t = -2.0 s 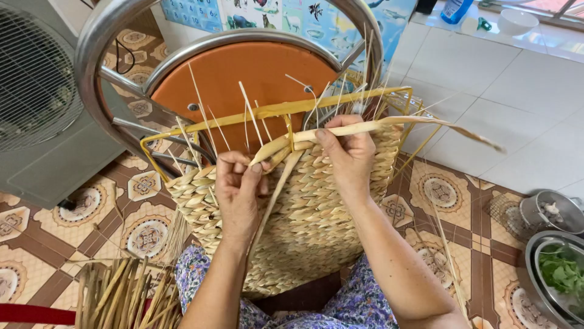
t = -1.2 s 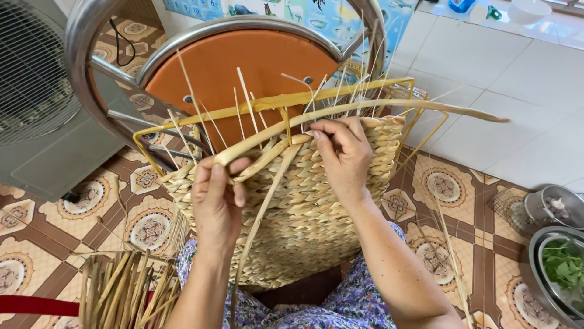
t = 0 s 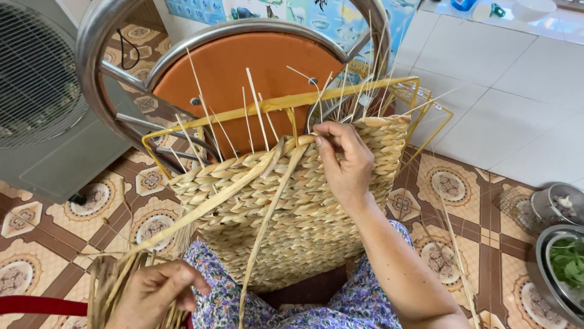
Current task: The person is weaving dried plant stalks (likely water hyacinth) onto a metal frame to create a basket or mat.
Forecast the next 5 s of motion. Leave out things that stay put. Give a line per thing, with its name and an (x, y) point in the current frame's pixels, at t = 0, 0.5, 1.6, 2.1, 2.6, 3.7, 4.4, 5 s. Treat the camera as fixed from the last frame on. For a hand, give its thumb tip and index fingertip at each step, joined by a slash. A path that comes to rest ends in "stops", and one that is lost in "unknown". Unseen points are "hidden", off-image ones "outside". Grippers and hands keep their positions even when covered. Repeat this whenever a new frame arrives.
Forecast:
long dried hyacinth stalk: (178, 225) (259, 203) (282, 169) (284, 172) hidden (156, 247) (138, 239) (132, 287)
dried hyacinth stalk: (260, 233) (260, 233) (146, 97) (169, 210) (141, 219) (208, 305) (152, 214) (108, 142)
left hand: (173, 257)/(193, 269) (260, 162)/(264, 159) (280, 173)/(271, 156) (277, 164)/(275, 151) (263, 186)/(262, 149) (283, 189)/(288, 177) (243, 196)/(256, 153) (259, 198)/(235, 181)
right hand: (319, 137)/(321, 127) (315, 138)/(320, 126) (288, 144)/(290, 134) (293, 143)/(286, 142) (297, 132)/(297, 119) (281, 142)/(275, 138) (269, 141)/(269, 135) (260, 148)/(262, 140)

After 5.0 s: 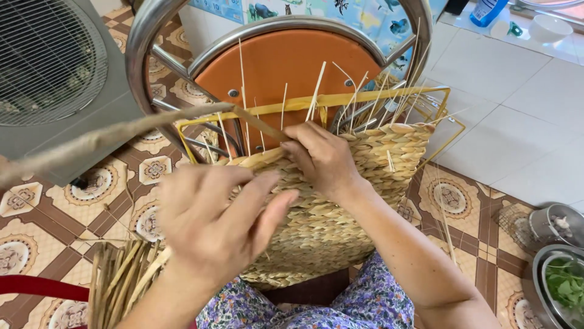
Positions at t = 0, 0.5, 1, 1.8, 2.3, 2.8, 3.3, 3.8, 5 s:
woven basket on yellow metal frame: (310, 199) (313, 201) (314, 200) (312, 202) (312, 201) (315, 202) (315, 201) (312, 203) (322, 200)
long dried hyacinth stalk: (151, 272) (249, 243) (250, 238) (285, 170) (249, 237) (285, 162) (109, 175) (115, 206) (55, 251)
dried hyacinth stalk: (137, 126) (273, 66) (133, 159) (131, 98) (134, 197) (146, 193) (105, 196) (148, 264) (101, 131)
left hand: (294, 191)/(272, 173) (284, 156)/(279, 155) (230, 171)/(228, 164) (281, 175)/(271, 145) (212, 160)/(223, 166) (292, 182)/(271, 153) (250, 168)/(235, 163) (275, 173)/(274, 165) (232, 162)/(216, 151)
right hand: (283, 144)/(286, 137) (299, 134)/(297, 129) (278, 149)/(278, 146) (290, 153)/(292, 150) (287, 145)/(288, 141) (290, 140)/(287, 129) (273, 151)/(272, 142) (280, 141)/(274, 136) (258, 153)/(256, 146)

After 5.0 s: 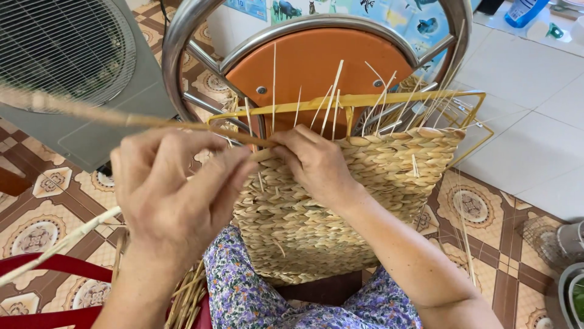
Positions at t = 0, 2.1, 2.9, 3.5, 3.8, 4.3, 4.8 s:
woven basket on yellow metal frame: (338, 199) (321, 187) (327, 188) (325, 192) (323, 190) (325, 189) (328, 188)
long dried hyacinth stalk: (78, 233) hidden (111, 174) (95, 204) (39, 257) outside (207, 199)
dried hyacinth stalk: (128, 119) hidden (245, 177) (142, 237) (76, 177) (202, 93) (174, 171)
left hand: (254, 156)/(240, 144) (228, 168)/(233, 162) (229, 161)/(229, 144) (223, 181)/(218, 162) (212, 168)/(197, 157) (237, 160)/(232, 151) (199, 161)/(191, 162)

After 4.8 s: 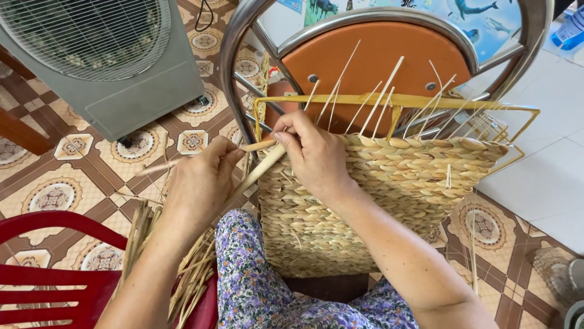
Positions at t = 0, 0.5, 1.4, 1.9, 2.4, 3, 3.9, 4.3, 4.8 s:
woven basket on yellow metal frame: (365, 194) (363, 195) (363, 197) (363, 196) (362, 196) (325, 185) (354, 201) (359, 204) (364, 203)
long dried hyacinth stalk: (242, 187) (115, 221) (256, 43) (316, 59) (236, 108) (139, 150) (95, 146) (97, 122) (97, 125)
dried hyacinth stalk: (214, 155) (223, 172) (238, 201) (233, 201) (233, 201) (233, 201) (181, 163) (215, 125) (218, 124)
left hand: (238, 148)/(230, 149) (241, 168)/(256, 138) (246, 119)/(263, 110) (245, 118)/(257, 122) (213, 121)/(220, 121) (152, 165)/(160, 146) (240, 152)/(242, 140) (252, 145)/(256, 141) (254, 141)/(263, 131)
right hand: (276, 134)/(279, 129) (292, 130)/(289, 118) (265, 142)/(263, 127) (270, 149)/(263, 134) (307, 149)/(297, 143) (281, 144)/(275, 140) (238, 147)/(239, 141) (256, 137)/(257, 132) (278, 139)/(280, 123)

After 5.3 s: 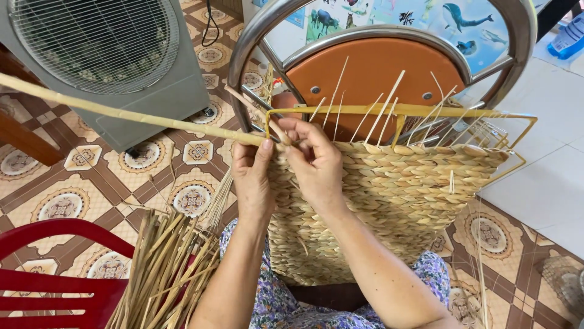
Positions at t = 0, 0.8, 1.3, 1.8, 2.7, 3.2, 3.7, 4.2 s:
woven basket on yellow metal frame: (370, 201) (375, 199) (370, 202) (375, 200) (378, 200) (374, 200) (370, 196) (346, 188)
long dried hyacinth stalk: (123, 114) (442, 179) (403, 72) (432, 146) (411, 152) (394, 176) (395, 180) (375, 180)
dried hyacinth stalk: (258, 113) (347, 187) (323, 187) (323, 187) (294, 164) (322, 102) (334, 139) (315, 148)
left hand: (266, 142)/(264, 136) (276, 150)/(289, 130) (277, 146)/(277, 137) (287, 139)/(291, 130) (287, 137)/(292, 130) (293, 133)/(289, 131) (303, 132)/(308, 129) (168, 184)/(169, 179)
right hand: (284, 150)/(285, 122) (302, 172)/(302, 176) (302, 143)/(295, 128) (312, 154)/(312, 133) (317, 155)/(312, 150) (302, 144)/(302, 136) (336, 149)/(343, 145) (348, 149)/(348, 151)

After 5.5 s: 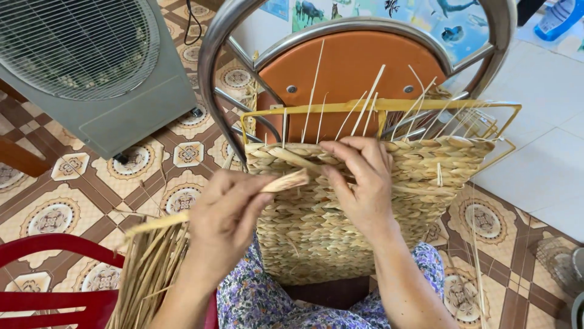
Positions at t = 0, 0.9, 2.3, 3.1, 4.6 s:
long dried hyacinth stalk: (365, 181) (372, 184) (309, 161) (352, 176) (326, 162)
dried hyacinth stalk: (306, 148) (332, 147) hidden hidden hidden
pale dried hyacinth stalk: (187, 217) hidden (384, 70) (388, 138) (400, 155)
left hand: (265, 194)/(268, 179) (288, 149)/(286, 139) (296, 144)/(286, 140) (300, 143)/(302, 138) (305, 134)/(299, 128)

